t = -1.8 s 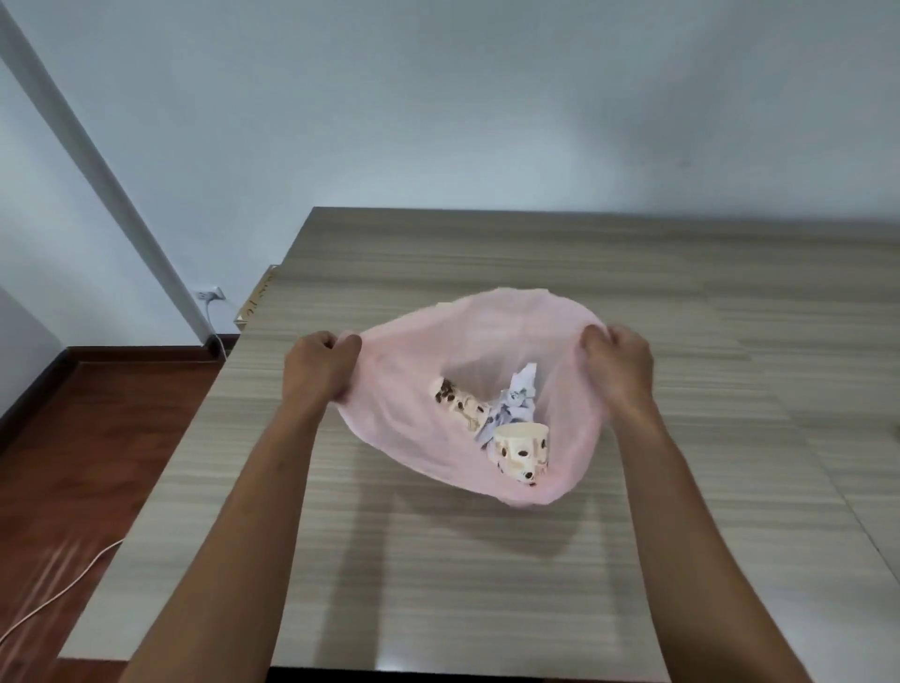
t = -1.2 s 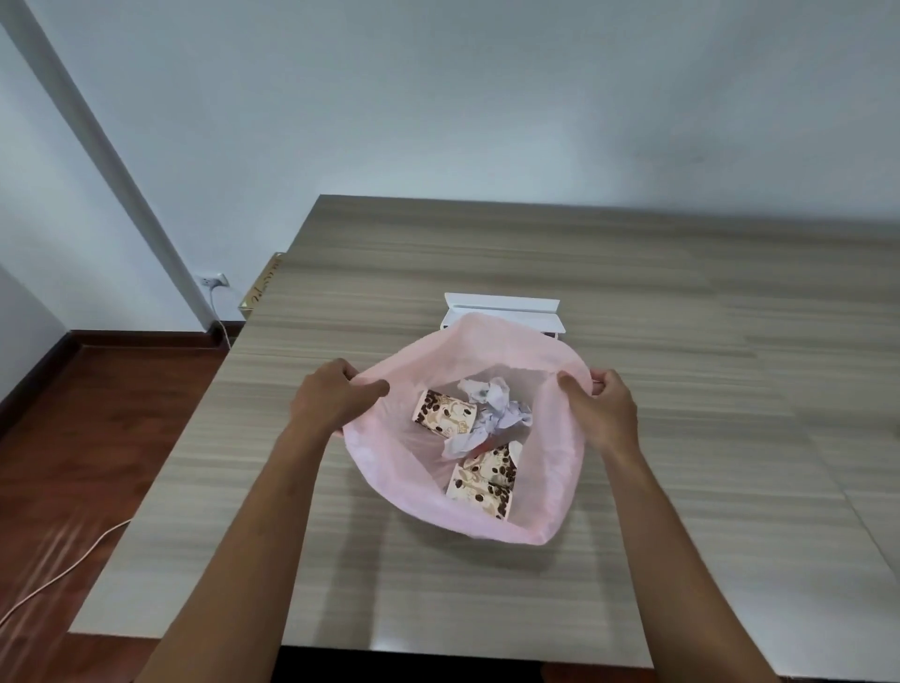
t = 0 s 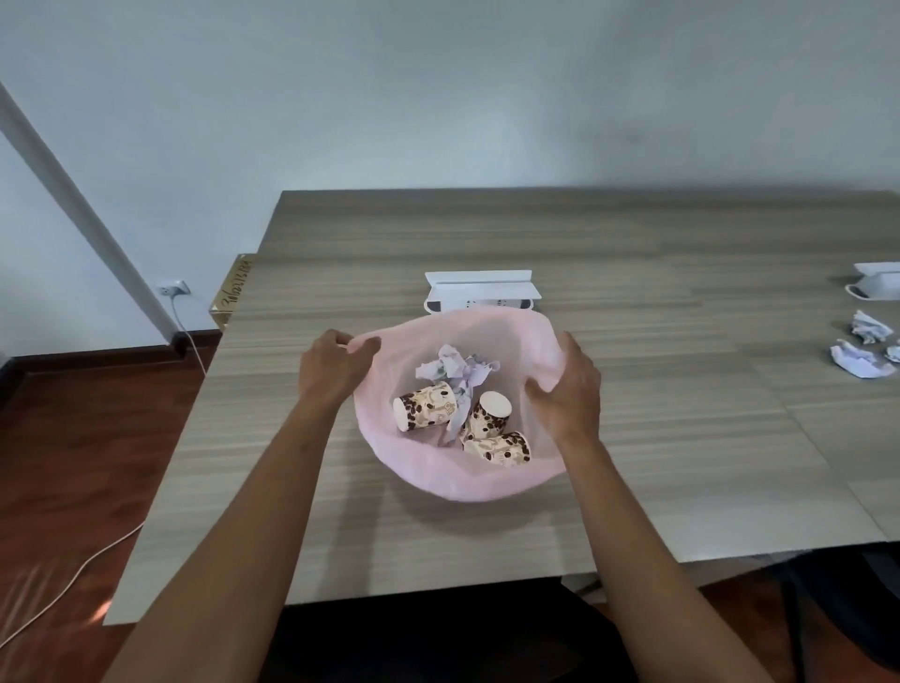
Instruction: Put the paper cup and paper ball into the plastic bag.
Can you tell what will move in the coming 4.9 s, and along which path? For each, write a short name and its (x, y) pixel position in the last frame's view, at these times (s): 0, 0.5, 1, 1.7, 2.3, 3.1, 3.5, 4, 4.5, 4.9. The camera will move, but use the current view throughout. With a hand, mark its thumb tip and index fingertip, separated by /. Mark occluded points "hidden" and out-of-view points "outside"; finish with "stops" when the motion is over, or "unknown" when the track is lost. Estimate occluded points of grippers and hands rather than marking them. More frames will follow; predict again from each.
pink plastic bag: (461, 404) (463, 462) (447, 464) (446, 491) stops
black mesh office chair: (443, 634) (443, 634) (443, 634) (443, 634) (391, 617) outside outside outside outside outside
left hand: (373, 339)/(354, 345) (395, 416)/(381, 393) (361, 404)/(352, 409) (362, 504)/(317, 461) outside/(274, 619) outside outside unknown
right hand: (530, 379)/(567, 337) (552, 439)/(568, 411) (561, 441)/(559, 437) (519, 507)/(519, 502) (467, 661)/(520, 638) outside outside outside outside outside

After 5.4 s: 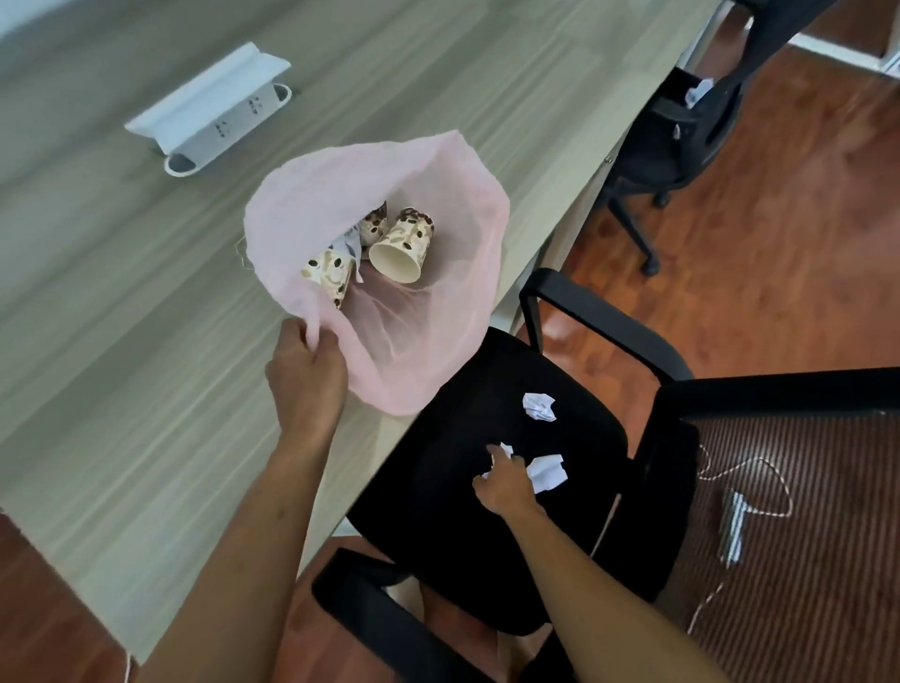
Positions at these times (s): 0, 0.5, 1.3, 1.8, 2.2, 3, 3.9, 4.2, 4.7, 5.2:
pink plastic bag: (380, 265) (364, 259) (347, 262) (365, 261) (378, 246) (381, 251) (371, 259) (382, 256) (390, 255) (389, 253)
crumpled white paper ball: (503, 452) (493, 464) (470, 236) (374, 300) stops
crumpled white paper ball: (539, 407) (539, 407) hidden hidden (535, 403) (510, 417) (399, 268) stops
left hand: (318, 338)/(326, 342) (287, 309)/(305, 317) (216, 306)/(253, 297) (268, 304)/(299, 309) (323, 303)/(340, 294) (333, 325)/(355, 325) (290, 314)/(315, 303) (331, 325)/(349, 314) (371, 337)/(392, 337) (370, 327)/(391, 326)
right hand: (478, 479)/(488, 446) (480, 475)/(487, 466) (437, 252)/(454, 254) (492, 308)/(495, 306) (510, 412)/(529, 398) (501, 420)/(509, 417) (471, 308)/(460, 280) (519, 365)/(519, 350) (508, 494)/(531, 462) (528, 483)/(529, 475)

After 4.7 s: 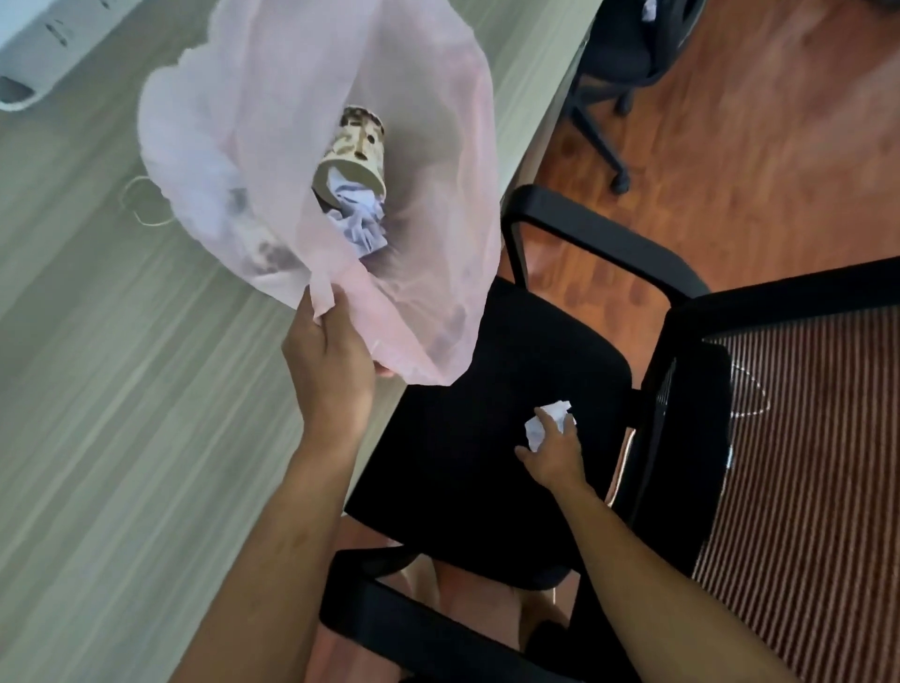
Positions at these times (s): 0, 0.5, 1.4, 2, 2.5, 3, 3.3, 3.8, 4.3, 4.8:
pink plastic bag: (335, 176) (332, 171) (260, 155) (262, 199) (300, 199) stops
black mesh office chair: (612, 451) (612, 451) (612, 451) (612, 451) (612, 451) (614, 472) (602, 451) (565, 432) (521, 392) (504, 336)
crumpled white paper ball: (547, 424) (538, 424) (340, 161) (337, 208) stops
left hand: (328, 292)/(357, 289) (324, 278)/(352, 275) (43, 223)/(112, 225) (111, 224)/outside (299, 229)/(111, 171) outside outside outside outside/(753, 512) (625, 601)/(590, 397)
right hand: (516, 450)/(535, 412) (536, 436)/(535, 426) (290, 198)/(286, 160) (404, 223)/(385, 204) (693, 277)/(667, 263) outside outside outside outside (747, 161)/(800, 89)

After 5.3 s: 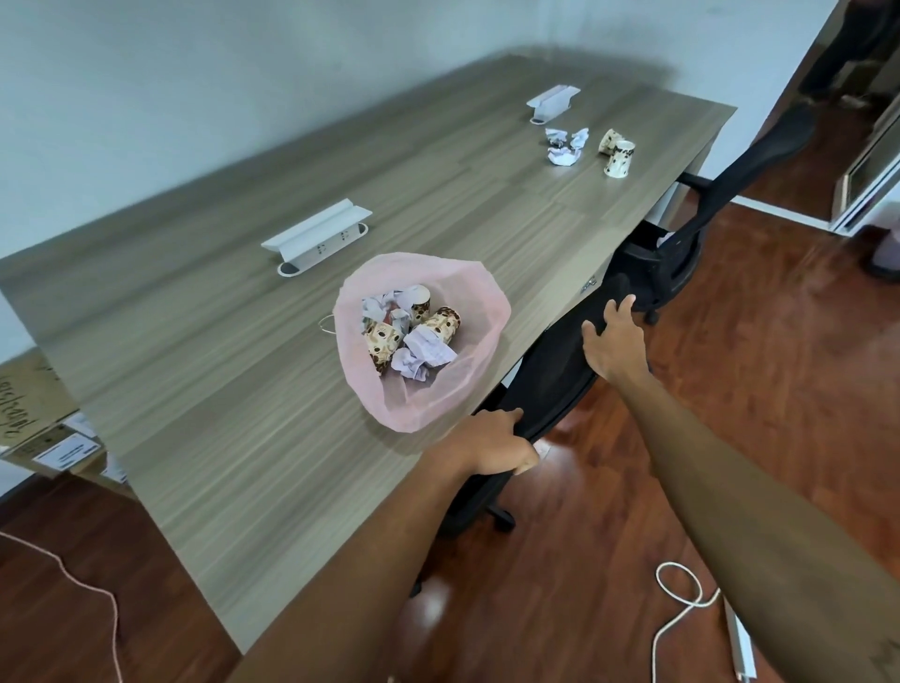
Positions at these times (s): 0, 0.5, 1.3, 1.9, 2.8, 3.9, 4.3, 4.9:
pink plastic bag: (419, 338) (419, 338) (434, 335) (481, 268) (615, 188) (567, 145) (578, 140) (580, 135)
black mesh office chair: (527, 408) (526, 410) (498, 443) (498, 443) (498, 443) hidden hidden hidden
coffee-bean patterned paper cup: (619, 161) (619, 161) (619, 161) (619, 161) (619, 161) (619, 161) (620, 157) (624, 138)
left hand: (518, 469)/(529, 425) (524, 463)/(521, 415) (425, 286)/(390, 246) (419, 182)/(420, 182) (581, 115)/(580, 116) (546, 104)/(533, 96) (550, 98)/(549, 97) (554, 95)/(554, 95)
right hand: (587, 323)/(613, 304) (583, 322)/(615, 300) (486, 317)/(505, 320) (542, 231)/(542, 237) (658, 162)/(652, 172) (624, 121)/(624, 114) (625, 152)/(621, 145) (624, 136)/(633, 126)

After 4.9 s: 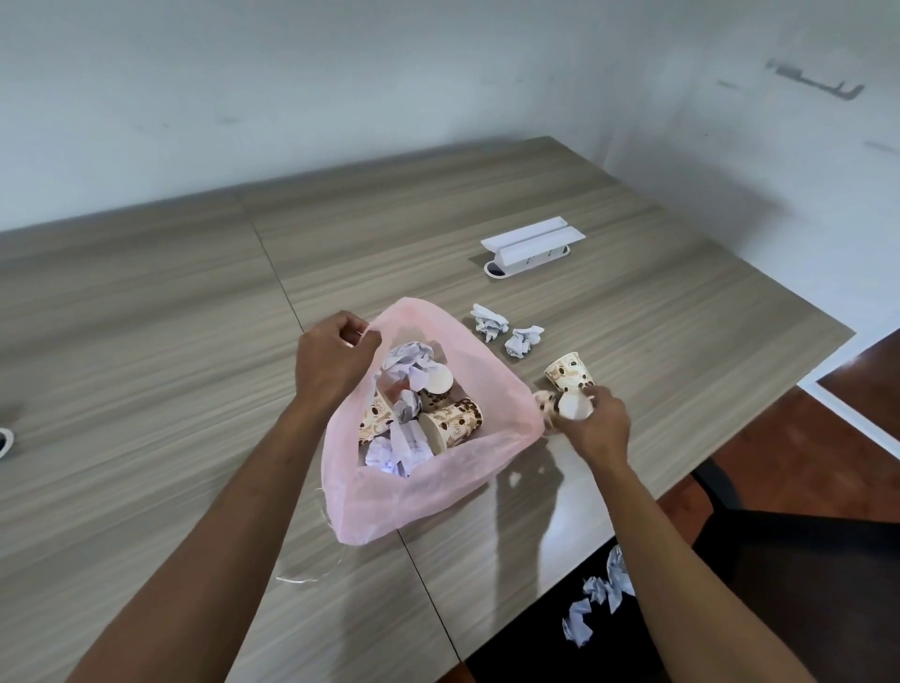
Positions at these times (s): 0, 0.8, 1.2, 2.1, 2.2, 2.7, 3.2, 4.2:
pink plastic bag: (422, 420) (425, 411) (429, 409) (447, 408) (447, 408) (432, 418) (438, 415) (420, 376)
coffee-bean patterned paper cup: (560, 408) (407, 374) (440, 461) stops
coffee-bean patterned paper cup: (568, 373) (568, 373) (565, 375) (558, 379) (563, 367) (466, 370) (475, 404) (475, 404)
left hand: (373, 334)/(370, 335) (374, 318)/(374, 318) (385, 316)/(386, 316) (409, 311)/(410, 312) (408, 311)/(409, 313) (388, 302)/(390, 303) (385, 299)/(386, 300) (288, 274)/(291, 280)
right hand: (550, 416)/(582, 394) (424, 391)/(441, 355) (540, 334)/(546, 335) (552, 401)/(581, 388) (548, 382)/(582, 381) (479, 397)/(500, 370) (495, 462)/(538, 451) (524, 369)/(527, 382)

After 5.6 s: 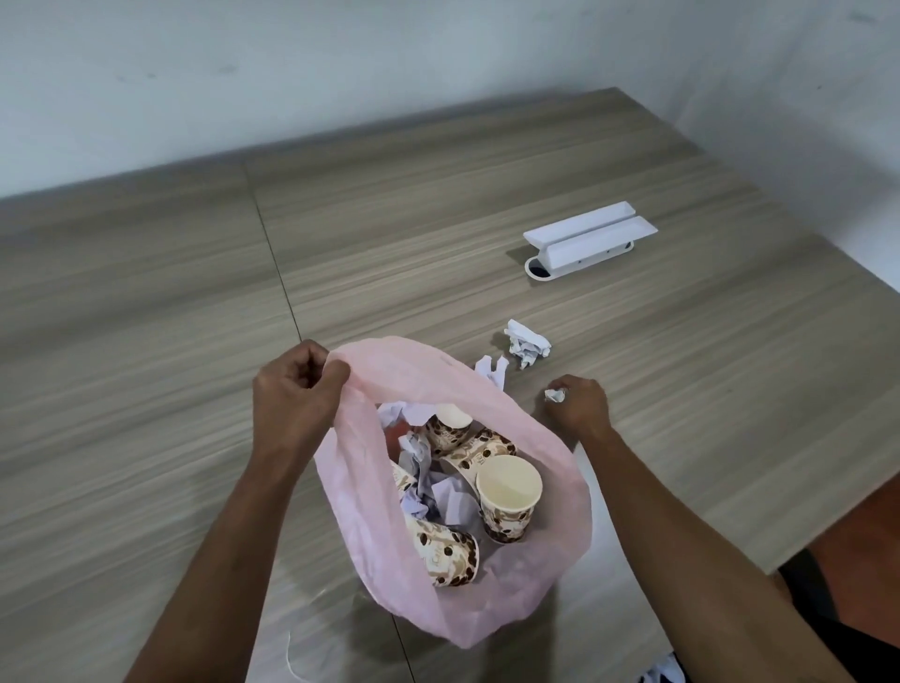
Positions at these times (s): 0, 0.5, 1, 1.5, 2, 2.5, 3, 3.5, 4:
pink plastic bag: (453, 490) (450, 510) (435, 528) (444, 516) (444, 504) (454, 524) (463, 561) (448, 539) (460, 478)
crumpled white paper ball: (555, 394) (552, 436) (427, 498) (427, 498) (427, 498) (427, 498) hidden hidden hidden
crumpled white paper ball: (491, 372) (491, 372) (491, 372) (488, 373) (509, 382) (588, 403) (407, 462) (420, 460) hidden
left hand: (336, 367)/(330, 387) (341, 374)/(333, 387) (325, 398)/(321, 408) (342, 390)/(340, 402) (338, 386)/(336, 398) (347, 391)/(345, 392) (377, 428)/(373, 429) (375, 396)/(370, 403) (391, 338)/(388, 342)
right hand: (548, 398)/(550, 390) (516, 456)/(548, 438) (451, 518)/(454, 490) (482, 382)/(480, 365) (508, 411)/(508, 415) (582, 403)/(612, 399) (394, 490)/(400, 437) (535, 460)/(529, 464) (517, 374)/(518, 348)

